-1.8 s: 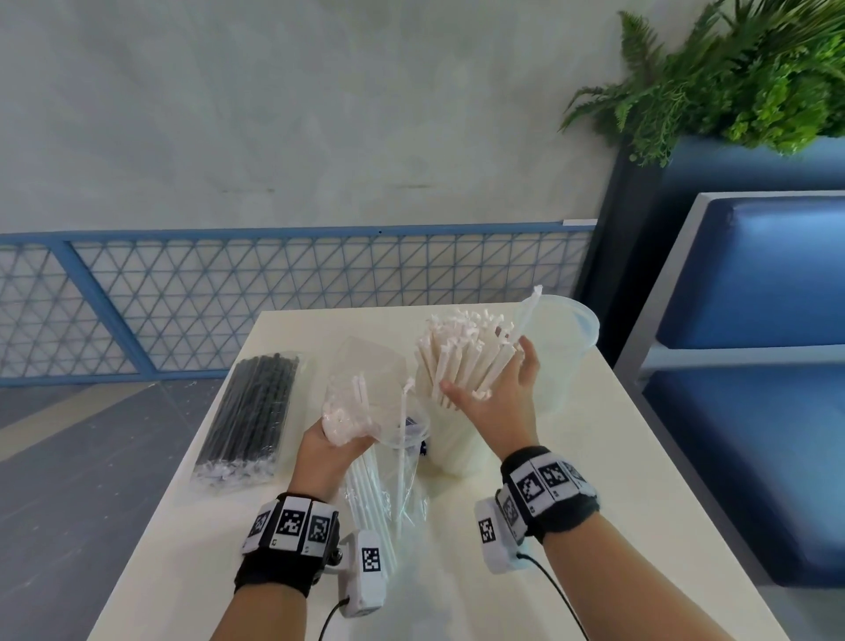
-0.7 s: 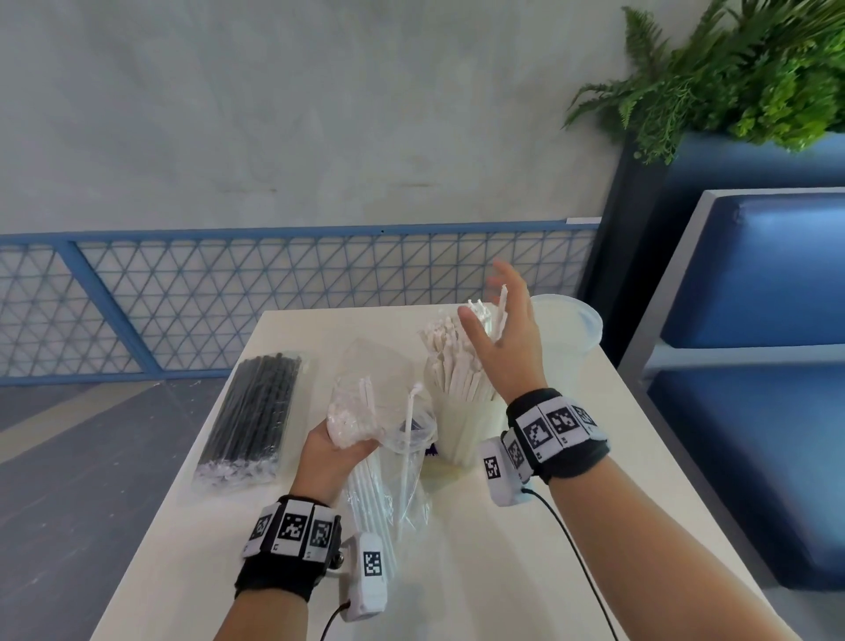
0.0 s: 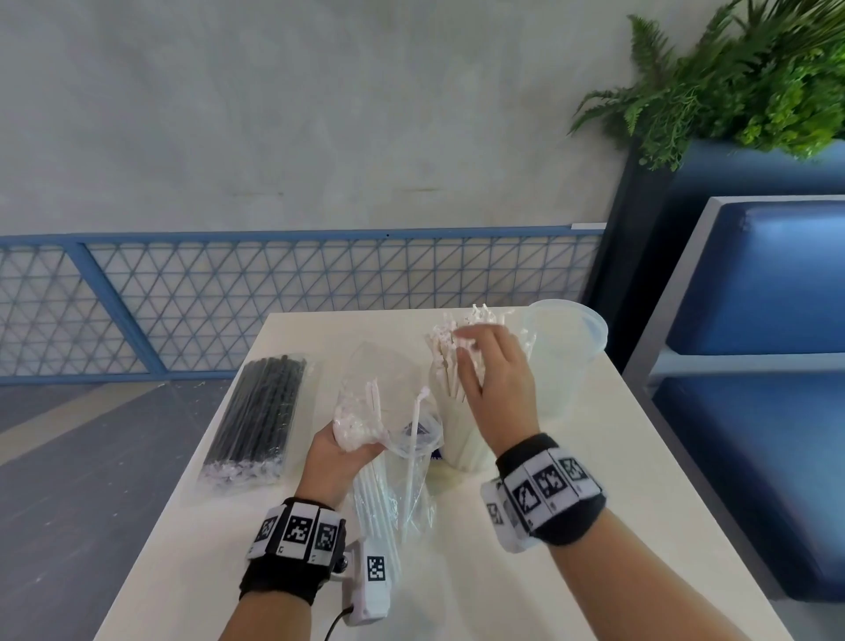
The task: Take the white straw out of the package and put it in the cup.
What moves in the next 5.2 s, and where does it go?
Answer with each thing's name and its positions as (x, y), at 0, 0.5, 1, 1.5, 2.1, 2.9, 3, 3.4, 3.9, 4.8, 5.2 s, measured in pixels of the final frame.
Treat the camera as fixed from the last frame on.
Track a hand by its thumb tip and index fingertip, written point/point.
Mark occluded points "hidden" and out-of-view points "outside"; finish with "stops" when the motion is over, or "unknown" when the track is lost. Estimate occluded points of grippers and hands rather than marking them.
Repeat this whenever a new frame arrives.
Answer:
slim bundle of white wrapped straws: (372, 476) (377, 483) (389, 473) (409, 465) (454, 379) (534, 310) (542, 300) (504, 334) (484, 358) hidden hidden
clear plastic straw bag: (388, 452) (389, 487) (392, 492) (397, 493) (411, 476) (393, 464) (390, 466) (398, 459) (407, 462) (454, 502) (477, 515)
left hand: (385, 442)/(377, 423) (397, 456)/(383, 413) (424, 512)/(408, 412) (376, 406)/(392, 418) (431, 465)/(419, 417) (383, 443)/(371, 420) (377, 437)/(364, 415) (372, 433)/(369, 401) (379, 427)/(375, 413) (419, 479)/(357, 430) (440, 504)/(423, 469)
right hand: (460, 347)/(454, 335) (392, 430)/(388, 413) (366, 461)/(390, 457) (383, 429)/(390, 418) (473, 308)/(460, 333) (563, 231)/(556, 248) (563, 223)/(568, 239) (501, 273)/(518, 272) (455, 351)/(475, 355) (518, 525)/(525, 503) (542, 530)/(553, 507)

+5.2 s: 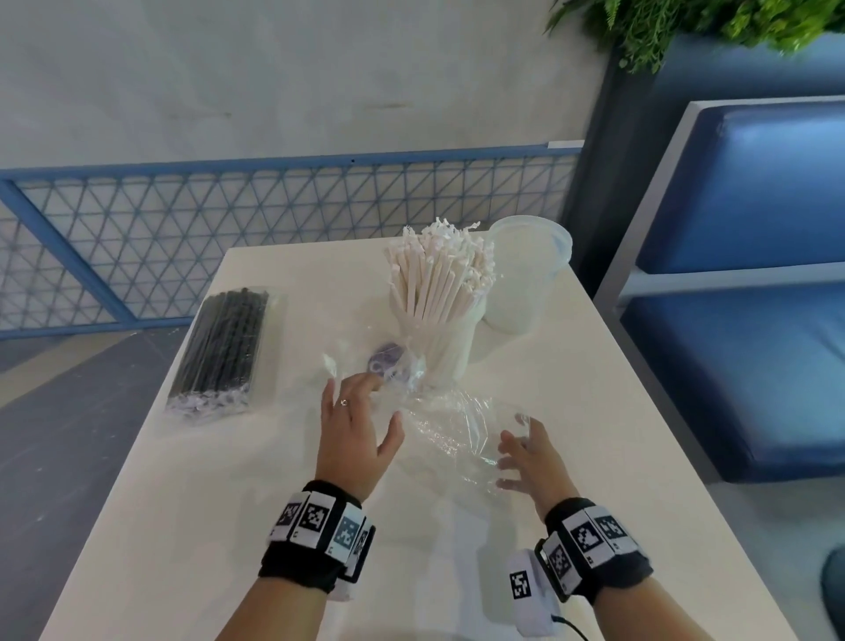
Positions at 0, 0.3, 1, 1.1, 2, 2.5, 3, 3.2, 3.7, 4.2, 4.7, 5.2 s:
large bunch of white wrapped straws: (440, 276) (440, 276) (440, 276) (440, 276) (440, 276) (440, 276) (440, 276) (440, 276) (432, 279) (423, 265) (415, 266) (416, 282)
clear plastic straw bag: (433, 420) (460, 440) (470, 451) (469, 450) (510, 451) (519, 453) (525, 459) (516, 459) (474, 473) stops
left hand: (398, 413)/(381, 383) (387, 430)/(377, 415) (427, 417)/(405, 421) (405, 409)/(395, 416) (428, 397)/(432, 382) (492, 497)/(484, 429) (484, 518)/(467, 427) (487, 473)/(460, 417) (416, 330)/(381, 264) (433, 309)/(422, 264) (419, 275)/(404, 200) (418, 316)/(405, 249)
right hand: (500, 433)/(512, 414) (549, 426)/(549, 405) (534, 425)/(530, 399) (537, 427)/(531, 400) (500, 479)/(523, 427) (503, 502)/(523, 431) (550, 488)/(599, 416) (548, 483)/(603, 412) (441, 313)/(496, 229) (399, 285)/(430, 231) (406, 289)/(449, 208) (411, 328)/(431, 246)

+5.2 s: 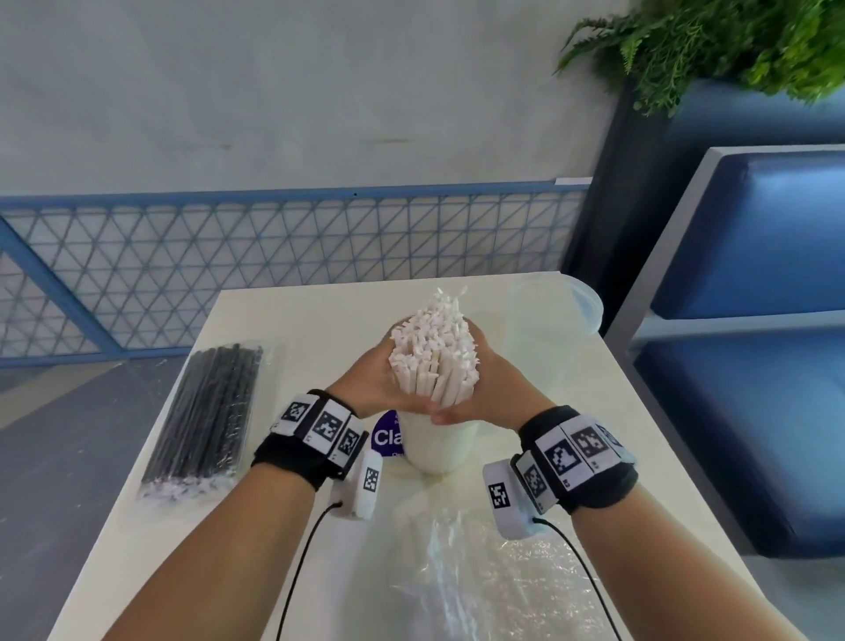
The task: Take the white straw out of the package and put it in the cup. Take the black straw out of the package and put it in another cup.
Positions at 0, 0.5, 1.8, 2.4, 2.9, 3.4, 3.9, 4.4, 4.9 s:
translucent plastic cup: (551, 328) (551, 328) hidden hidden hidden (548, 383) stops
clear package of black straws: (205, 419) (205, 419) (205, 419) (205, 419) (205, 419) (205, 419) (210, 413) (228, 415) (271, 451)
left hand: (440, 410)/(421, 319) (433, 362)/(421, 300) unknown
right hand: (429, 418)/(451, 317) (422, 385)/(477, 285) unknown

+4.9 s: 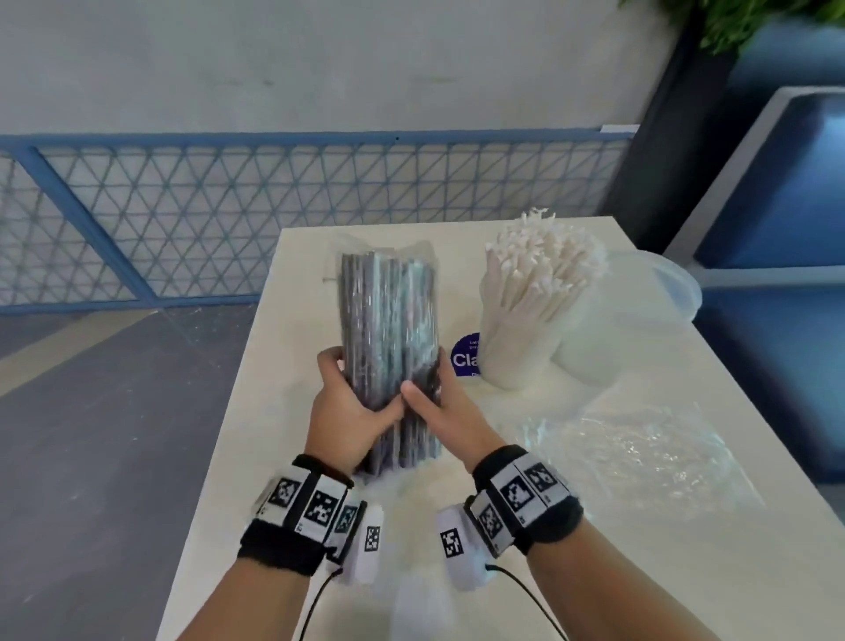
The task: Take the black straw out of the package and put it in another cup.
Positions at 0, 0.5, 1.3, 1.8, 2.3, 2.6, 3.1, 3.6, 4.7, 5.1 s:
clear package of black straws: (388, 354) (628, 380) (632, 403) (576, 398) (579, 401) (581, 402) (572, 400) (577, 409) (571, 397) (566, 393)
left hand: (407, 389)/(356, 353) (677, 487)/(651, 372) (656, 439)/(608, 377) (598, 410)/(545, 351) (599, 406)/(544, 345) (602, 408)/(542, 338) (616, 422)/(548, 341) (603, 428)/(542, 348) (594, 412)/(545, 339) (601, 414)/(563, 330)
right hand: (401, 385)/(415, 344) (644, 436)/(602, 389) (697, 430)/(671, 393) (649, 377)/(670, 351) (671, 354)/(661, 358) (693, 336)/(666, 349) (712, 271)/(696, 242) (615, 345)/(591, 323) (647, 310)/(671, 284) (614, 307)/(629, 279)

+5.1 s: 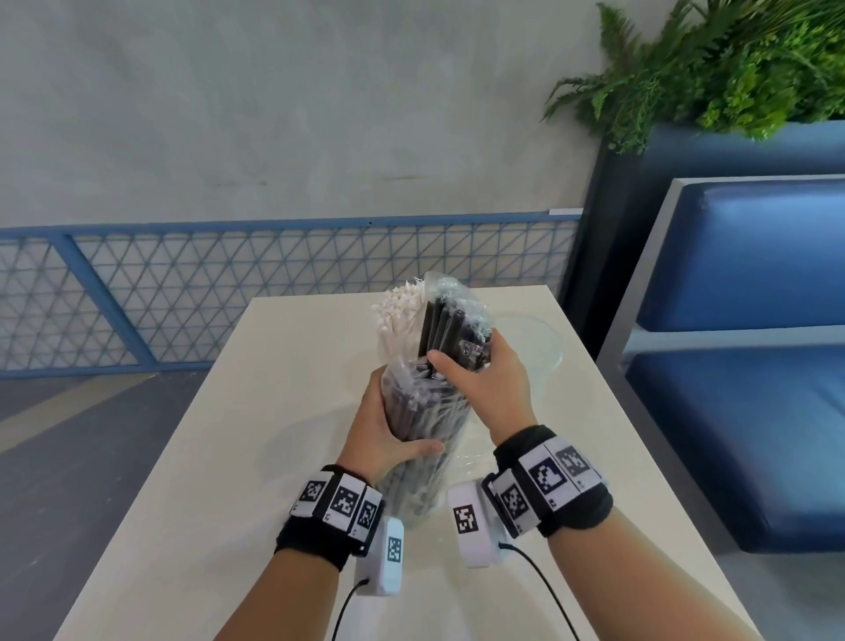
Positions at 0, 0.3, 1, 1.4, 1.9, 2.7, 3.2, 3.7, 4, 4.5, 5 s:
clear package of black straws: (422, 430) (424, 427) (422, 433) (420, 429) (409, 420) (407, 418) (410, 418) (409, 420) (405, 424) stops
bunch of black wrapped straws: (454, 344) (450, 347) (473, 316) (477, 304) (538, 275) (618, 258) (533, 317) (515, 336) stops
left hand: (444, 446)/(410, 373) (452, 430)/(408, 361) (437, 424)/(402, 366) (441, 420)/(400, 362) (431, 402)/(385, 358) (411, 393)/(381, 359) (415, 397)/(389, 360) (415, 401)/(389, 364) (417, 412)/(392, 371) (426, 431)/(405, 379) (418, 414)/(398, 374)
right hand: (430, 351)/(456, 330) (435, 353)/(455, 332) (447, 317)/(464, 307) (442, 315)/(466, 301) (517, 253)/(530, 256) (591, 237)/(635, 244) (505, 319)/(532, 313) (441, 335)/(447, 322) (406, 382)/(417, 330) (412, 400)/(422, 371) (425, 381)/(435, 356)

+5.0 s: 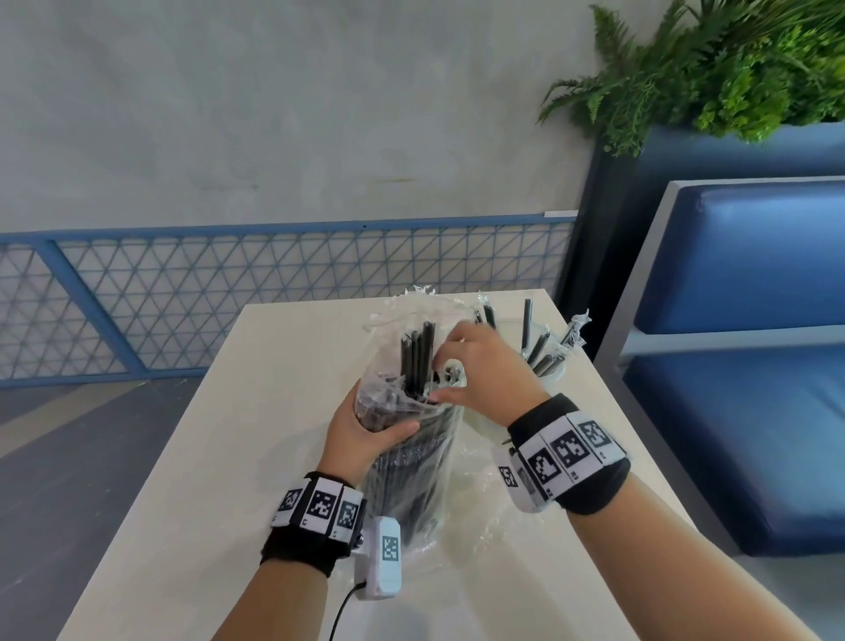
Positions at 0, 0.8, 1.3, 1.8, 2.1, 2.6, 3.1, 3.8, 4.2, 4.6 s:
bunch of black wrapped straws: hidden hidden (413, 383) (428, 377) (429, 368) (426, 375) (442, 350) (446, 344) (476, 315) (447, 327)
left hand: (421, 429)/(399, 387) (415, 439)/(387, 383) (413, 437)/(387, 380) (413, 425)/(388, 376) (417, 422)/(385, 373) (415, 422)/(383, 380) (424, 419)/(387, 376) (412, 406)/(397, 378) (409, 394)/(394, 379) (414, 404)/(402, 385)
right hand: (428, 395)/(437, 369) (431, 405)/(426, 370) (409, 418)/(421, 378) (403, 377)/(420, 360) (408, 359)/(435, 361) (400, 388)/(438, 367) (407, 350)/(428, 331) (420, 328)/(428, 317) (448, 298)/(459, 294) (421, 328)/(419, 304)

